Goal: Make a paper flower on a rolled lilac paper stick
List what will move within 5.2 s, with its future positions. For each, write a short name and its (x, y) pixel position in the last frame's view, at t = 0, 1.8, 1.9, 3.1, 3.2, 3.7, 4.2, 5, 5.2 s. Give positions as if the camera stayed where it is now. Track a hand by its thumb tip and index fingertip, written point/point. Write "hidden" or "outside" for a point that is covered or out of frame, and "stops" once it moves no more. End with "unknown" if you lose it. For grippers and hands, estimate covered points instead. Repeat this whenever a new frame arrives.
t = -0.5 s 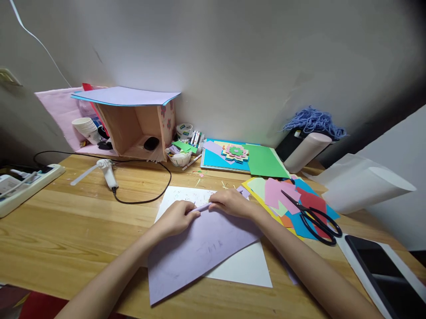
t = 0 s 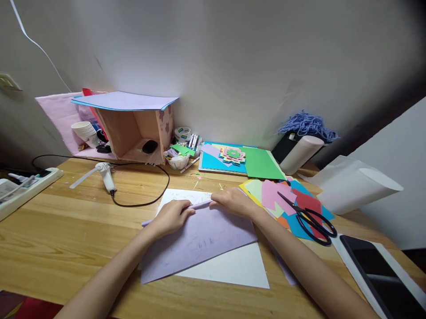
lilac paper sheet with rolled edge: (198, 239) (39, 225) (49, 224) (102, 232) (102, 232) (103, 233) stops
white hot glue gun: (105, 175) (94, 181) (94, 180) (104, 184) (105, 185) (114, 184) (118, 179) (114, 183) (115, 182)
left hand: (194, 210)/(190, 217) outside/(13, 229) (9, 220)/(26, 227) (89, 207)/(96, 214) (90, 207)/(97, 214) (93, 207)/(99, 215) (94, 207)/(98, 217) stops
right hand: (211, 204)/(218, 204) (96, 192)/(112, 183) (92, 190)/(105, 185) (131, 189)/(137, 203) (131, 190)/(136, 202) (138, 188)/(142, 200) (140, 184)/(145, 194) (136, 190)/(143, 199) (137, 189)/(147, 197)

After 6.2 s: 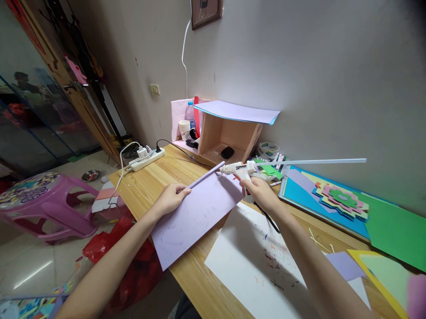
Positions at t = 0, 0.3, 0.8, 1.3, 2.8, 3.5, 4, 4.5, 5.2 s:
lilac paper sheet with rolled edge: (192, 214) (192, 214) (192, 214) (193, 215) (197, 249) (228, 269) (231, 276) (232, 280) (233, 276)
white hot glue gun: (242, 172) (239, 173) (243, 173) (250, 170) (197, 165) stops
left hand: (192, 190)/(187, 199) (192, 190)/(189, 199) (192, 191)/(187, 200) (192, 191)/(188, 200) (194, 219)/(186, 228) (236, 238)/(224, 241) (236, 243)/(225, 244) (237, 242)/(228, 243) (236, 238)/(227, 234)
right hand: (240, 181)/(246, 190) (239, 182)/(241, 192) (243, 181)/(243, 191) (250, 177)/(253, 187) (247, 194)/(240, 198) (262, 240)/(256, 243) (262, 251)/(256, 251) (265, 261)/(263, 261) (264, 265)/(266, 260)

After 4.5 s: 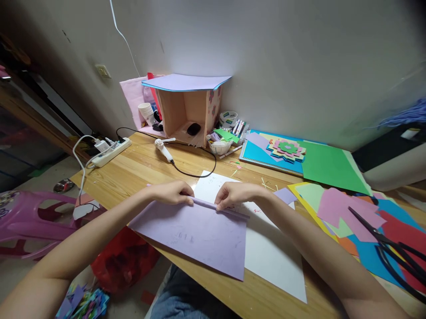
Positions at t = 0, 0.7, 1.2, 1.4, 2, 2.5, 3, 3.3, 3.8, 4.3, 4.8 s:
lilac paper sheet with rolled edge: (193, 232) (194, 229) (192, 227) (192, 226) (186, 218) (180, 211) (171, 202) (177, 207) (180, 212) (131, 171) (82, 164)
left hand: (194, 203)/(190, 206) (194, 200)/(190, 200) (192, 197)/(188, 197) (191, 196)/(187, 196) (186, 192)/(181, 193) (179, 187)/(174, 188) (170, 181)/(167, 183) (176, 184)/(174, 185) (182, 182)/(181, 184) (161, 231)/(167, 206) (105, 190)/(115, 196)
right hand: (219, 211)/(219, 212) (218, 213)/(221, 210) (215, 210)/(221, 210) (214, 209)/(222, 209) (214, 210)/(226, 209) (216, 205)/(228, 208) (228, 196)/(234, 207) (226, 191)/(216, 188) (208, 203)/(215, 208) (148, 188)/(153, 194) (97, 185)/(104, 194)

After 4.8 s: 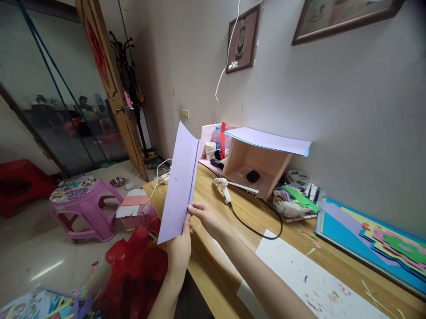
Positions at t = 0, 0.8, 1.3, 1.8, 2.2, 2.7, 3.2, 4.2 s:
lilac paper sheet with rolled edge: (181, 183) (180, 187) (183, 187) (192, 189) (200, 191) (203, 195) (204, 195) (207, 196)
white hot glue gun: (222, 187) (222, 187) (222, 187) (230, 185) (221, 196) (219, 198) (223, 196) (224, 195)
left hand: (190, 214)/(191, 221) (186, 213)/(182, 211) (182, 216)/(179, 213) (184, 214)/(181, 212) (188, 214)/(186, 213) (190, 216)/(188, 220) stops
right hand: (189, 207)/(189, 217) (187, 200)/(187, 201) (217, 203)/(219, 209) (227, 192)/(226, 192) (221, 208)/(221, 211) (220, 212)/(223, 214) (223, 210)/(229, 212) (225, 209)/(227, 212)

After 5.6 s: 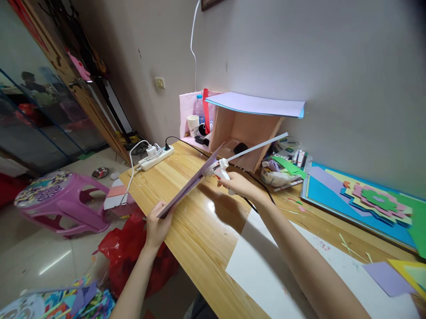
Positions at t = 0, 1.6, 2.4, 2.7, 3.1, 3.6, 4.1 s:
lilac paper sheet with rolled edge: (192, 181) (200, 182) (157, 178) (139, 176) (213, 158) (420, 202) (396, 216)
white hot glue gun: (220, 169) (238, 160) (230, 158) (201, 163) (205, 163) (210, 163) (210, 163)
left hand: (175, 207)/(175, 209) (177, 207)/(178, 206) (161, 208)/(158, 210) (154, 218)/(148, 215) (205, 216)/(198, 217) (342, 233)/(324, 231) (338, 245)/(319, 243)
right hand: (220, 183)/(220, 187) (236, 171)/(239, 177) (224, 168)/(225, 172) (202, 168)/(201, 171) (245, 184)/(240, 181) outside (417, 264)/(392, 238)

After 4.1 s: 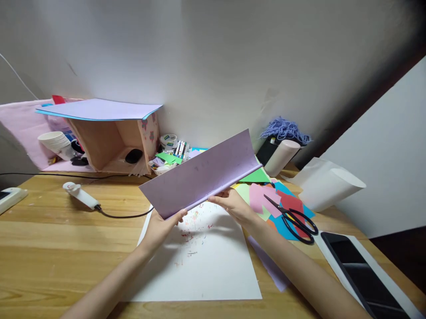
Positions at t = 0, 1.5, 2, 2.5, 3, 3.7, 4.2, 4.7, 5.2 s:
lilac paper sheet with rolled edge: (203, 175) (200, 175) (201, 179) (195, 174) (200, 182) (196, 174) stops
left hand: (186, 211)/(180, 216) (184, 213)/(184, 219) (184, 212)/(182, 218) (182, 208)/(177, 216) (181, 210)/(177, 218) (181, 207)/(172, 221) (181, 208)/(174, 219) (182, 208)/(171, 224) (184, 207)/(172, 225)
right hand: (210, 199)/(206, 188) (213, 192)/(212, 188) (217, 186)/(216, 185) (230, 179)/(227, 171) (230, 180)/(232, 173) (236, 172)/(232, 170) (242, 166)/(239, 166) (241, 167)/(238, 168) (245, 164)/(242, 167)

